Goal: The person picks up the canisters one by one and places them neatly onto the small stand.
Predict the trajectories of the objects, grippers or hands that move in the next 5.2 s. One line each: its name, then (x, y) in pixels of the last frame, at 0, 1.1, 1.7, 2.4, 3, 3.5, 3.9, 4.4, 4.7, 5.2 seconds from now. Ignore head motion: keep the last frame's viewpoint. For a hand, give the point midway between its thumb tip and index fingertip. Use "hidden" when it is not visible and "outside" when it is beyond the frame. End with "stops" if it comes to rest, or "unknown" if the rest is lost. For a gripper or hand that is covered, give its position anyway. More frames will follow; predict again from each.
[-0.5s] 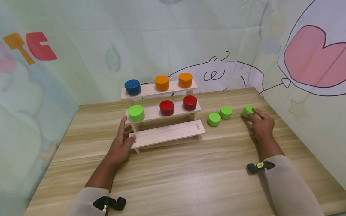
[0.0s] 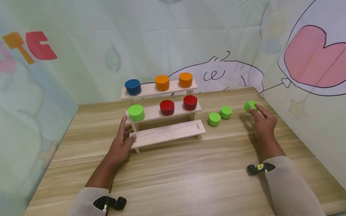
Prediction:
green round canister: (250, 106) (245, 103) (235, 101) (214, 99) (179, 108) (158, 116) (146, 127) (143, 133) stops
right hand: (245, 105) (239, 103) (230, 103) (211, 100) (178, 109) (155, 117) (140, 129) (136, 136) stops

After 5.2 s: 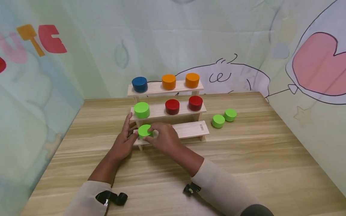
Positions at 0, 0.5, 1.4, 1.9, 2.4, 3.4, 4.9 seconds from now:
right hand: (140, 135) (140, 136) (144, 131) (160, 131) (181, 125) (218, 112) (226, 113)

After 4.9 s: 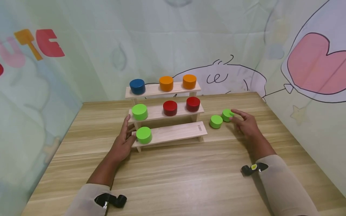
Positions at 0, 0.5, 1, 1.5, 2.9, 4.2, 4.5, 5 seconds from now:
green round canister: (228, 115) (228, 115) (228, 115) (227, 115) (230, 104) (201, 107) (192, 112) (179, 123)
right hand: (223, 113) (221, 115) (220, 115) (221, 115) (224, 103) (197, 109) (187, 113) (172, 123)

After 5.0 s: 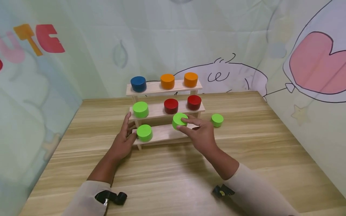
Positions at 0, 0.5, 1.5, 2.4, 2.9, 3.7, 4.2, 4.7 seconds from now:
green round canister: (180, 121) (177, 124) (174, 127) stops
right hand: (173, 122) (171, 124) (168, 129) (167, 129) (172, 125) (190, 124) (204, 117) (209, 115)

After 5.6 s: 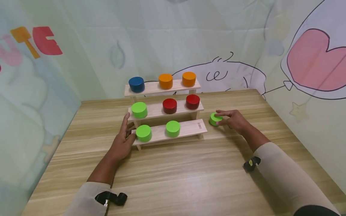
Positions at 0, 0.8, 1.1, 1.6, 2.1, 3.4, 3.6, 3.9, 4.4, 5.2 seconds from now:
green round canister: (216, 119) (215, 119) (215, 117) (215, 113) (215, 108) (198, 120) (197, 122) stops
right hand: (208, 119) (208, 119) (207, 118) (206, 113) (208, 108) (191, 118) (190, 120) (189, 123) (189, 124) (190, 126)

